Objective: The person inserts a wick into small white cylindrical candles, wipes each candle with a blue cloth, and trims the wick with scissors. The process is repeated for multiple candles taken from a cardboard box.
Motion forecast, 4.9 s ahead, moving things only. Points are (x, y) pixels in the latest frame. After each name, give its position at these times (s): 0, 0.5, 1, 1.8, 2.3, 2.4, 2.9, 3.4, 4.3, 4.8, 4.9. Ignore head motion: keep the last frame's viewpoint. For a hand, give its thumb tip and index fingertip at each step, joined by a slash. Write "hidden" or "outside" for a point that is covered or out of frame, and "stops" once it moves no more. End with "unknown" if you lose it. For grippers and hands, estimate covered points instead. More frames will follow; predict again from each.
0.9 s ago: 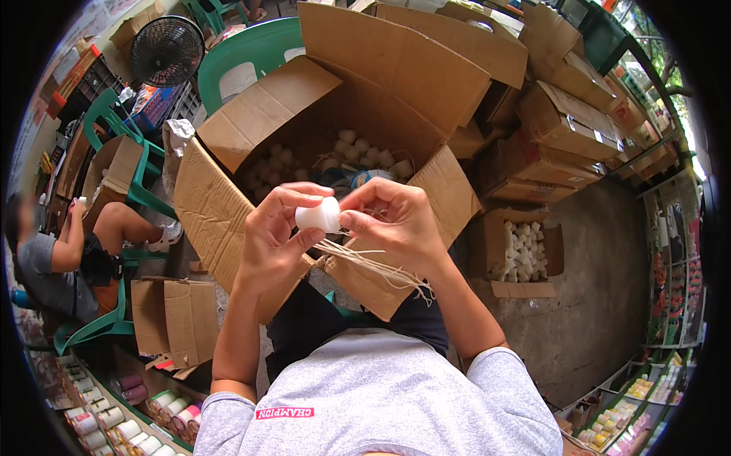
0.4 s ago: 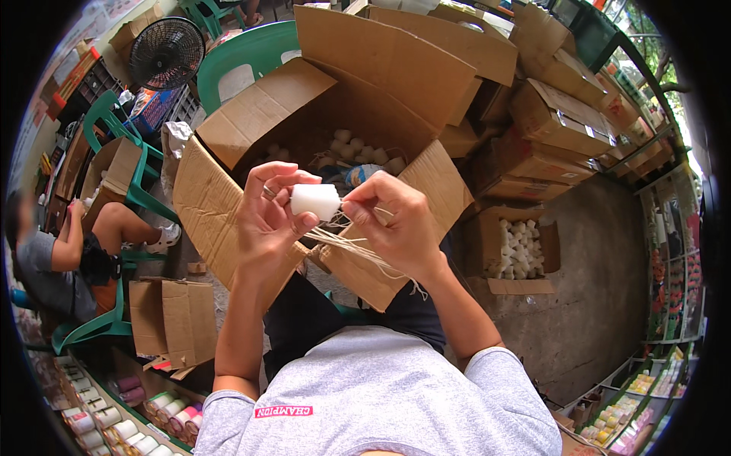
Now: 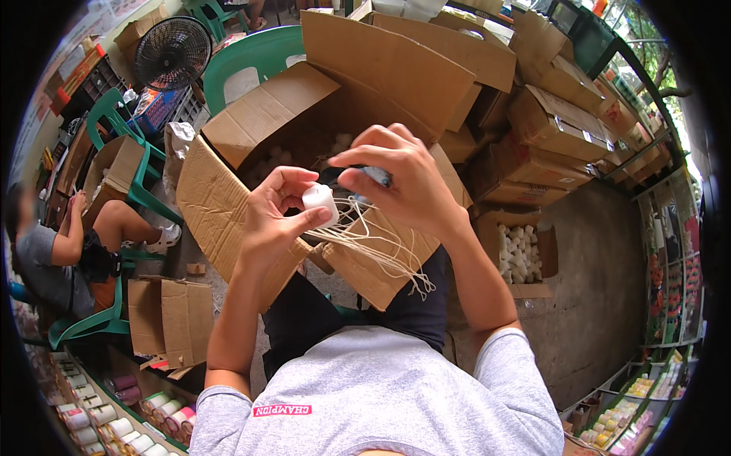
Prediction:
small white cylindrical candle: (320, 205) (315, 193) (327, 189) (326, 191) (313, 183) (313, 184) (315, 184) (331, 198) (327, 194) (296, 116) (256, 132)
bundle of white wick string: (365, 245) (354, 233) (361, 237) (358, 242) (353, 239) (353, 240) (359, 242) (358, 242) (353, 243) (347, 232) (344, 229)
left hand: (330, 209)/(313, 178) (317, 183)/(313, 168) (326, 156)/(334, 162) (327, 157)/(335, 162) (335, 169)/(333, 170) (337, 170)/(333, 171) (343, 170)/(333, 170) (328, 164)/(333, 169) (316, 164)/(324, 167) (271, 107)/(290, 97) (239, 125)/(265, 114)
right hand: (350, 180)/(346, 168) (348, 133)/(353, 131) (351, 166)/(349, 161) (351, 172)/(348, 168) (346, 164)/(350, 159) (346, 168)/(348, 161) (346, 176)/(349, 176) (336, 177)/(343, 172) (338, 182)/(343, 175) (328, 138)/(328, 132) (334, 162)/(332, 161)

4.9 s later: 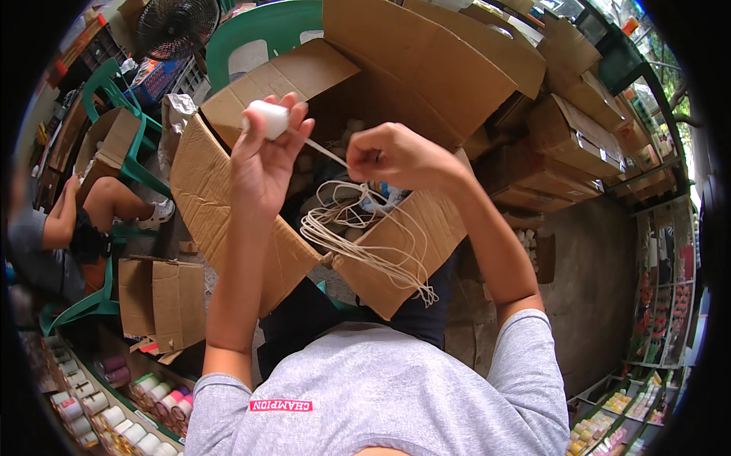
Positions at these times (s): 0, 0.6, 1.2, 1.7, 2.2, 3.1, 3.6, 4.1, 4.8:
small white cylindrical candle: (267, 120) (280, 160) (265, 174) (296, 179) (326, 191) (326, 193) (323, 188) (257, 88) (289, 132)
bundle of white wick string: (360, 239) (348, 230) (337, 226) (351, 236) (372, 247) (371, 249) (372, 248) (363, 246) (368, 244)
blue-handled scissors: hidden hidden hidden (375, 163) (410, 126) (460, 149) (465, 150) (362, 189) (366, 135)
crumpled blue and white bag: (382, 197) (332, 138) (329, 148) (329, 148) (329, 148) hidden hidden hidden hidden
left hand: (248, 111)/(279, 98) (256, 153)/(291, 142) (244, 168)/(281, 151) (307, 185)/(306, 162) (333, 192)/(335, 179) (337, 196)/(333, 182) (334, 194)/(330, 177) (251, 98)/(261, 75) (291, 146)/(290, 114)
right hand: (354, 161)/(351, 159) (335, 114)/(338, 118) (301, 217)/(292, 213) (375, 156)/(372, 172) (420, 142)/(404, 133) (380, 173)/(408, 162) (378, 170)/(408, 159) (389, 184)/(344, 168) (355, 151)/(374, 146)

